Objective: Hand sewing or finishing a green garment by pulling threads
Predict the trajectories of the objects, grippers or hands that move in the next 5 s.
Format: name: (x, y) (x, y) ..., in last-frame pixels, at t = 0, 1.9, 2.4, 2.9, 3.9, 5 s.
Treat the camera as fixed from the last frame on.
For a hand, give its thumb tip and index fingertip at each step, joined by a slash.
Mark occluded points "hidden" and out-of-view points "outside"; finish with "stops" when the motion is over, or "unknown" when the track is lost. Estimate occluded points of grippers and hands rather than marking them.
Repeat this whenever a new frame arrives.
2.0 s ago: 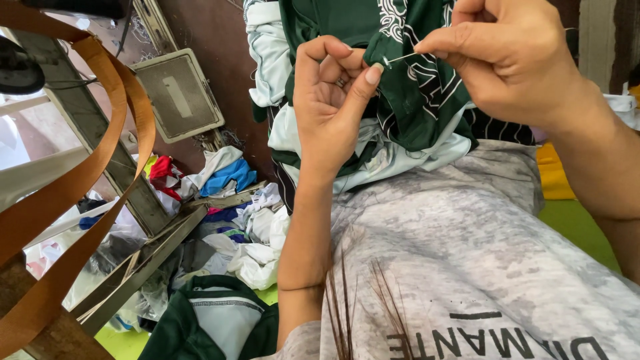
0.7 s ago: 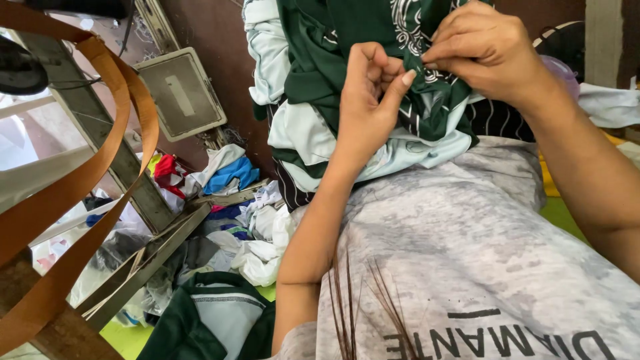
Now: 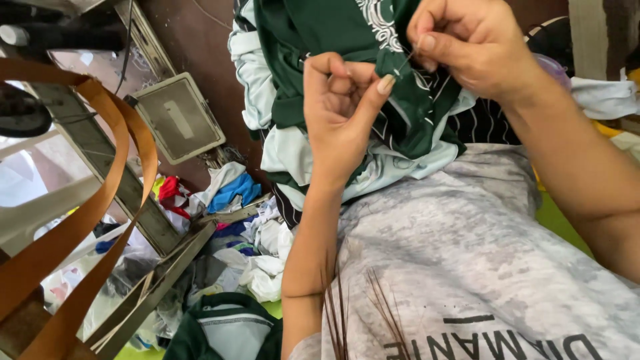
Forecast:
green garment with white pattern: (365, 50) (366, 58) (368, 65) (360, 65) (359, 64) (363, 67)
sewing needle with thread: (409, 57) hidden hidden hidden (370, 64) (378, 73)
left hand: (384, 84)/(349, 80) (363, 85)/(328, 91) (350, 93)/(319, 102) (340, 82)/(331, 71) (346, 78)/(332, 66) (355, 85)/(335, 68)

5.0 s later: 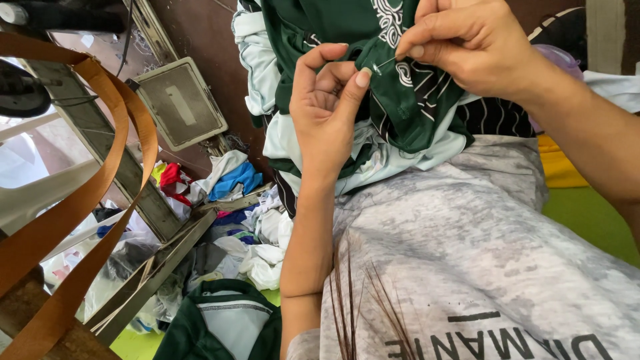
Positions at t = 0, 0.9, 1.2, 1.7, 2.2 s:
green garment with white pattern: (372, 55) (380, 40) (377, 34) (377, 34) (387, 35)
sewing needle with thread: (387, 62) (409, 60) (408, 57) (406, 57) (410, 44)
left hand: (363, 73)/(343, 55) (399, 67)/(374, 64) (400, 57)/(375, 69) (397, 61)/(371, 67) (387, 64)/(348, 71)
right hand: (402, 49)/(395, 50) (410, 55)/(412, 58) (410, 53)/(408, 56) (408, 55)/(405, 53) (435, 20)/(427, 30)

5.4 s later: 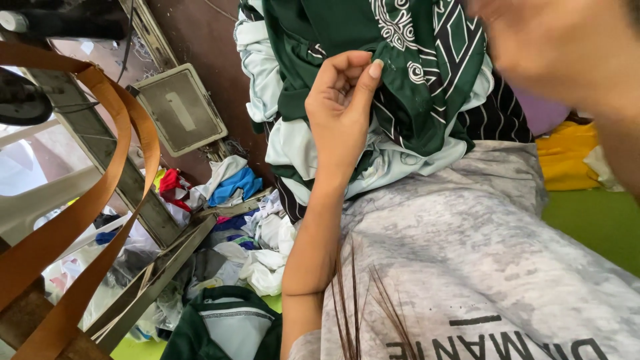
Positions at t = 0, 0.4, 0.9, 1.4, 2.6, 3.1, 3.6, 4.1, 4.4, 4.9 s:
green garment with white pattern: (378, 55) (375, 51) (375, 49) (374, 49) (374, 52) (373, 52) (381, 42) (375, 47) (379, 49) (380, 52)
sewing needle with thread: hidden (397, 54) (397, 61) (392, 56) (396, 67) (404, 73) (412, 58) (404, 53) (422, 45) (456, 30)
left hand: (376, 68)/(368, 58) (363, 70)/(348, 61) (366, 68)/(344, 60) (363, 66)/(353, 52) (371, 76)/(347, 62) (391, 80)/(364, 76) (387, 74)/(352, 75) (388, 75)/(351, 79) (392, 72)/(363, 80) (386, 73)/(355, 83)
right hand: (503, 2)/(482, 3) (445, 43)/(419, 39) (443, 47)/(415, 47) (438, 45)/(416, 43) (411, 58)/(405, 58) (406, 63)/(405, 66) (420, 47)/(425, 48) (407, 46)/(410, 48) (405, 98)/(404, 93) (461, 14)/(467, 23)

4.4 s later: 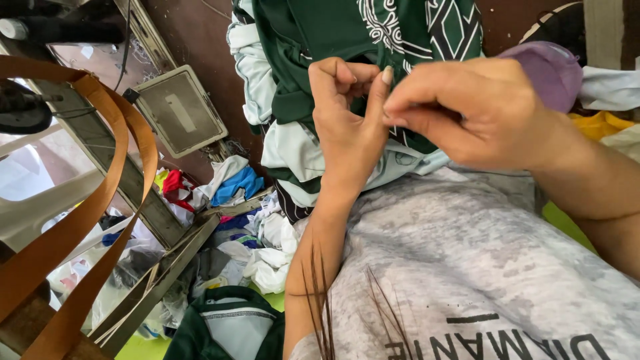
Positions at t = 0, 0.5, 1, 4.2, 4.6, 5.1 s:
sewing needle with thread: (413, 47) (446, 33) (402, 101) (402, 14) (387, 60) (384, 62)
left hand: (382, 76)/(352, 86) (375, 78)/(344, 90) (372, 76)/(343, 88) (354, 78)/(330, 81) (354, 74)/(332, 77) (351, 74)/(329, 78)
right hand: (394, 105)/(393, 99) (451, 16)/(457, 26) (405, 107)/(413, 71) (454, 6)/(416, 5) (438, 43)/(408, 45) (439, 45)/(410, 50)

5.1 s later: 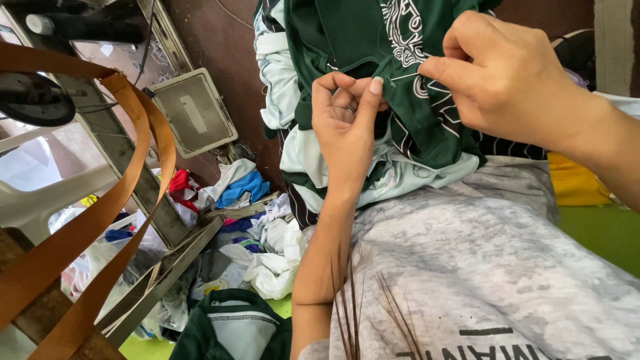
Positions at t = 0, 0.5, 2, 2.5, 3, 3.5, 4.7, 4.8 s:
green garment with white pattern: (392, 65) (392, 63) (398, 64) (403, 59) (407, 50) (408, 49) (417, 49) (415, 44)
sewing needle with thread: (405, 76) (403, 76) (428, 81) hidden hidden hidden hidden hidden
left hand: (374, 85)/(352, 88) (374, 87)/(348, 88) (412, 87)/(387, 88) (429, 87)/(403, 89) (444, 81)/(418, 86) (445, 83)/(418, 84) (416, 84)/(399, 79) (412, 82)/(396, 79)
right hand: (458, 63)/(431, 66) (431, 68)/(421, 71) (431, 75)/(432, 76) (434, 75)/(444, 69) (447, 69)/(449, 70) (443, 71)/(451, 76) (442, 77)/(447, 82) (437, 75)/(445, 86)

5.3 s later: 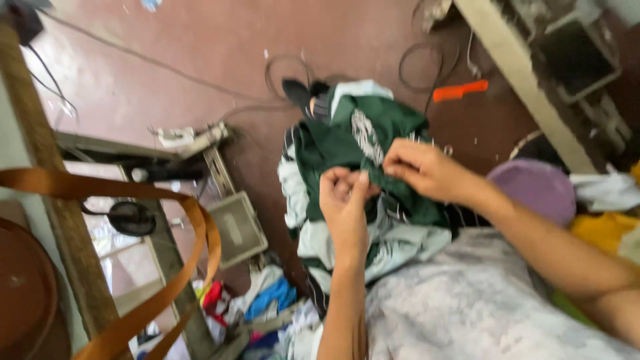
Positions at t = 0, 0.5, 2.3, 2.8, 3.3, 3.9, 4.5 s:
green garment with white pattern: (368, 155) (360, 151) (361, 164) (359, 168) (356, 171) stops
left hand: (362, 177)/(347, 173) (363, 171)/(342, 169) (358, 177)/(339, 179) (350, 182)/(339, 184) (357, 182)/(343, 171) (346, 182)/(346, 174) (346, 183)/(347, 174)
right hand: (386, 169)/(391, 172) (373, 155)/(373, 159) unknown

